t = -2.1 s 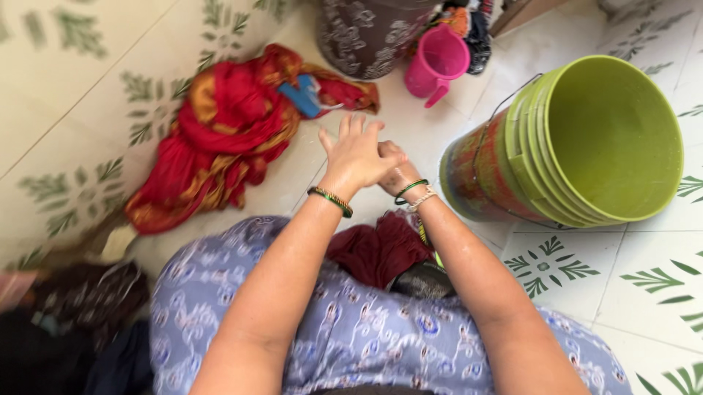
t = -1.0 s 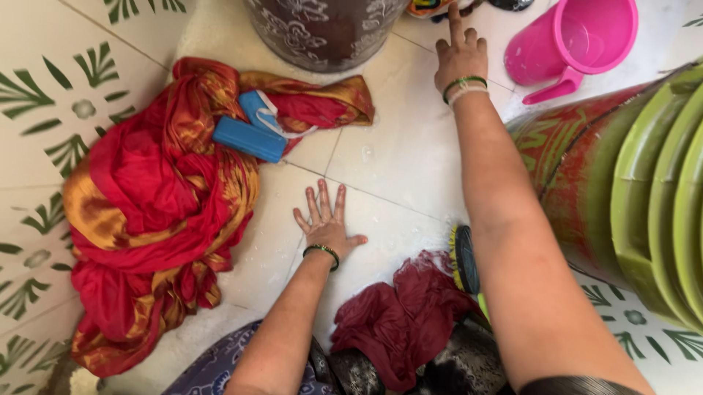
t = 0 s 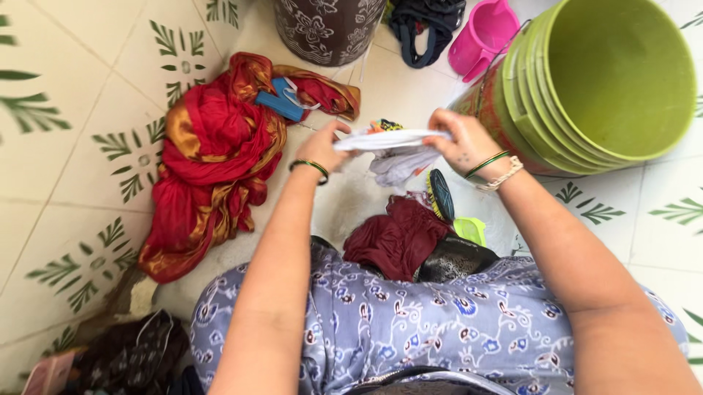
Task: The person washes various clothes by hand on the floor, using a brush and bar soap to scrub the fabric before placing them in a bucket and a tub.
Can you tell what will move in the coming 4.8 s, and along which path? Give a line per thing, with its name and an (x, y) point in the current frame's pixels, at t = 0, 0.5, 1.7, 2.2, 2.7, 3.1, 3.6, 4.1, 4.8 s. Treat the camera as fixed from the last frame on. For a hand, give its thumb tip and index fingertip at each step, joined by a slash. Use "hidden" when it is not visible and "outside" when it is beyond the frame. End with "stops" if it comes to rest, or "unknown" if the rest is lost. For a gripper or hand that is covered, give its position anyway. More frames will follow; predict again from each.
white T-shirt with orange print: (395, 149) (442, 268) (374, 132) (332, 112) (341, 111) (340, 126) (357, 125) (355, 120) (359, 116)
blue soap bar: (279, 106) (279, 106) (279, 106) (279, 106) (275, 102) (359, 102) (394, 111) (378, 114) (284, 106)
red and gold sari: (220, 154) (220, 154) (220, 154) (220, 154) (220, 154) (220, 154) (220, 154) (220, 154) (216, 169)
left hand: (354, 160)/(344, 138) (353, 118)/(355, 103) (279, 65)/(266, 64) (314, 184)/(263, 182) (318, 194)/(262, 184) (319, 207)/(269, 175) (318, 187)/(274, 176) (317, 168)/(313, 163) (329, 207)/(323, 203)
right hand: (425, 142)/(433, 133) (454, 107)/(465, 104) (462, 110)/(460, 107) (317, 151)/(316, 144) (294, 136)/(280, 114) (354, 125)/(358, 112) (385, 130)/(392, 115) (367, 132)/(372, 124) (290, 126)/(282, 105)

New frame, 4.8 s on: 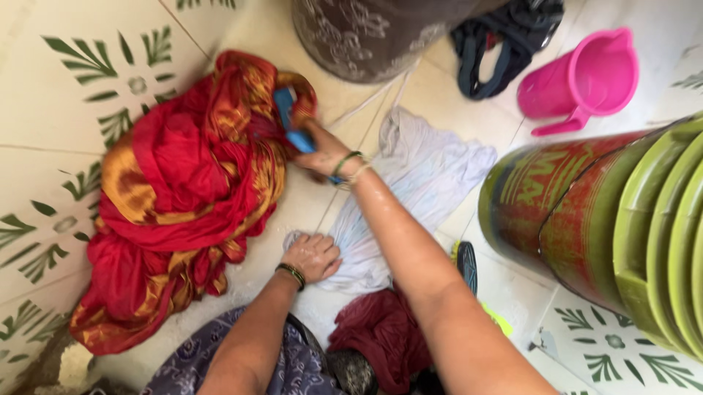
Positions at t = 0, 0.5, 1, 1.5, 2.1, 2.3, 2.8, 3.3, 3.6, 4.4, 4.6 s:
white T-shirt with orange print: (412, 192) (382, 203) (387, 206) (387, 221) (378, 200) (381, 195) (384, 190) (391, 188) (381, 207) (393, 203) (382, 227)
blue soap bar: (299, 139) (393, 153) (410, 121) (431, 209) (440, 217) (360, 246) (316, 226) (320, 215) (405, 138) (348, 213) (399, 138)
red and gold sari: (192, 192) (189, 177) stops
left hand: (338, 261)/(332, 255) (335, 258)/(331, 251) (336, 255)/(330, 248) (365, 203)/(341, 184) (343, 269)/(337, 247) (332, 258)/(317, 202) (332, 272)/(318, 221) (331, 281)/(324, 238) (332, 283)/(325, 236) (365, 277)/(357, 268) (365, 285)/(356, 282)
right hand: (303, 156)/(296, 120) (389, 162)/(402, 159) (389, 142)/(399, 124) (431, 183)/(438, 171) (432, 224)/(437, 210) (364, 237)/(365, 226) (345, 214)/(342, 202) (357, 200)/(352, 185) (394, 157)/(403, 145) (369, 218)/(364, 206) (389, 154)/(395, 141)

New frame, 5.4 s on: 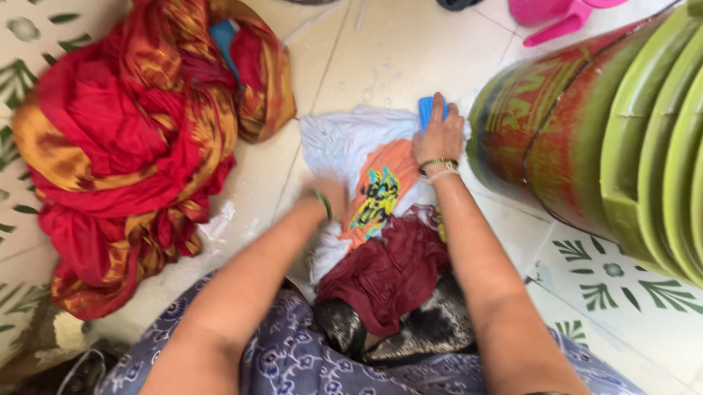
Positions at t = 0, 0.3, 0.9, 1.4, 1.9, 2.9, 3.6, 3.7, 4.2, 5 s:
white T-shirt with orange print: (371, 176) (368, 189) (446, 133) (374, 105) (377, 81) (371, 102) (385, 87) (370, 97) (368, 103) (382, 95)
blue soap bar: (431, 112) (399, 145) (626, 147) (391, 149) (315, 161) (238, 64) stops
dark oval scrub brush with yellow bristles: (454, 209) (454, 209) (454, 209) (454, 209) (454, 209) (451, 182) (309, 172) (388, 84) (400, 42) (369, 147)
left hand: (345, 189)/(339, 187) (353, 142)/(336, 136) (204, 85)/(182, 46) (303, 181)/(232, 186) (306, 194)/(236, 167) (309, 195)/(239, 167) (306, 206)/(246, 161) (307, 211)/(249, 166) (310, 216)/(254, 169) (309, 216)/(254, 169)
right hand: (420, 134)/(431, 97) (390, 147)/(418, 106) (576, 171)/(682, 115) (384, 167)/(386, 137) (345, 149)/(343, 139) (443, 198)/(456, 164) (338, 163)/(325, 146) (384, 100)/(380, 78) (390, 84)/(378, 58) (369, 160)/(356, 150)

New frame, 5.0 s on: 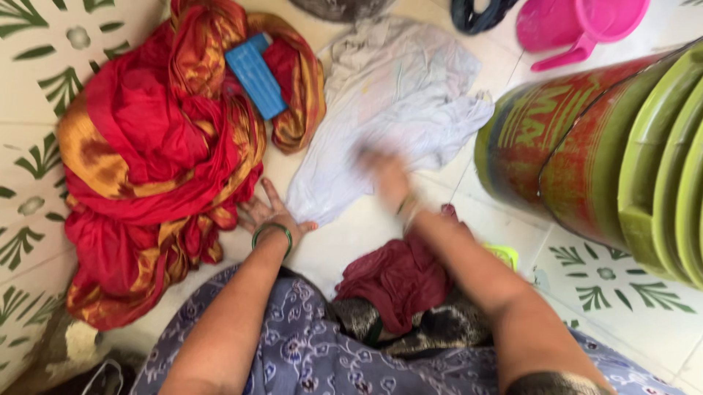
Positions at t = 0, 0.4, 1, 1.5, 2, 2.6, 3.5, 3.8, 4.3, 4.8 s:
white T-shirt with orange print: (387, 108) (386, 105) (384, 104) (381, 128) (369, 169) (366, 153) (542, 82) (390, 115) (381, 110) (394, 89)
dark oval scrub brush with yellow bristles: (373, 157) (351, 131) (456, 102) (370, 181) (344, 136) (404, 101) outside (536, 177) (431, 92) (342, 101)
left hand: (315, 224)/(261, 178) (316, 223)/(260, 174) (319, 214)/(271, 169) (369, 241)/(362, 223) (352, 265)/(353, 242) (350, 263)/(350, 242) (489, 36)/(529, 29) (312, 192)/(284, 185) (340, 221)/(285, 178) (333, 216)/(304, 175)
right hand: (373, 170)/(361, 159) (375, 117)/(359, 105) (449, 127)/(432, 103) (371, 180)/(353, 172) (337, 155)/(322, 144) (398, 138)/(379, 118) (648, 173)/outside (484, 159)/(504, 111) (414, 118)/(406, 100) (344, 129)/(333, 110)

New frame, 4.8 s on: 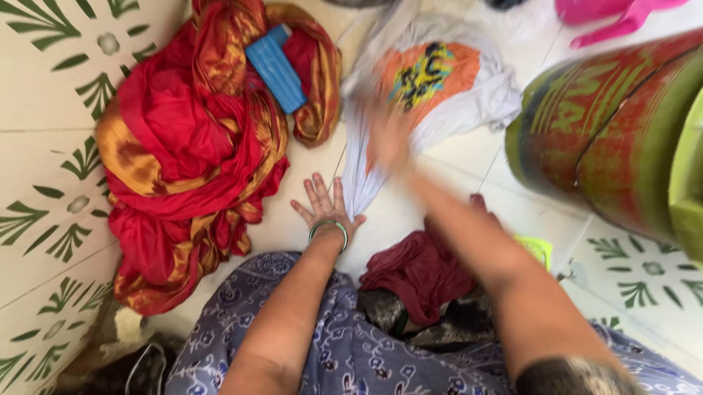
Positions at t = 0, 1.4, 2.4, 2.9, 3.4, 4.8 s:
white T-shirt with orange print: (423, 88) (405, 137) (412, 187) (465, 152) (418, 150) (413, 163)
dark oval scrub brush with yellow bristles: (370, 104) (378, 170) (555, 304) (555, 304) (513, 200) (431, 46)
left hand: (362, 217)/(333, 177) (392, 253)/(378, 240) (401, 247)/(389, 222) (354, 316)/(330, 292) (384, 222)/(379, 176) (387, 267)/(379, 220)
right hand: (372, 130)/(361, 112) (361, 147)/(342, 130) (477, 190)/(473, 166) (625, 55)/(657, 41) (481, 196)/(496, 172) (417, 86)/(405, 66)

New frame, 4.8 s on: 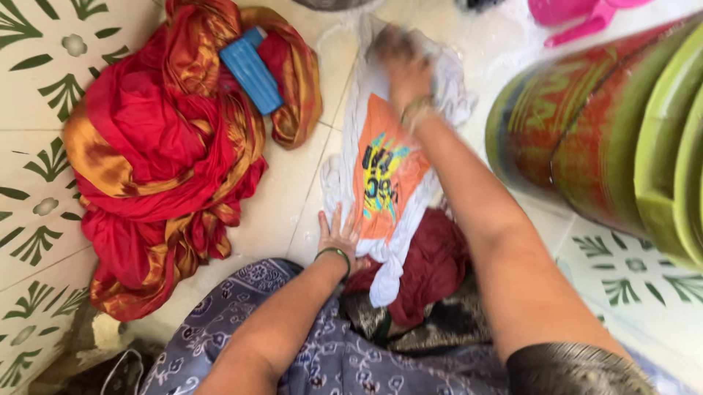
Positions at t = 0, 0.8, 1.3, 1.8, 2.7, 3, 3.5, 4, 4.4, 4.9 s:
white T-shirt with orange print: (390, 165) (388, 145) (395, 160) (392, 163) (389, 166) (401, 155) (384, 172) (383, 161) (389, 149) (397, 153)
blue soap bar: (252, 76) (252, 76) (252, 76) (252, 76) (252, 76) (252, 76) (252, 76) (252, 76) (215, 63) (313, 160)
dark oval scrub brush with yellow bristles: (393, 46) (451, 84) (441, 91) (436, 89) (440, 88) (329, 160) (375, 110) (421, 55) (326, 81) (326, 81)
left hand: (369, 270)/(359, 222) (334, 175)/(335, 165) (362, 201)/(354, 193) (333, 141)/(322, 136) (306, 147)/(305, 146) (307, 183)/(302, 184) (309, 197)/(249, 186) (309, 194)/(252, 181) (310, 194)/(255, 180) (314, 194)/(260, 178)
right hand: (389, 88)/(377, 69) (443, 117)/(426, 92) (437, 125)/(419, 100) (440, 124)/(419, 98) (440, 124)/(421, 98) (364, 152)/(352, 130) (395, 114)/(381, 95) (413, 84)/(401, 57) (245, 88)/(234, 53) (327, 164)/(321, 137)

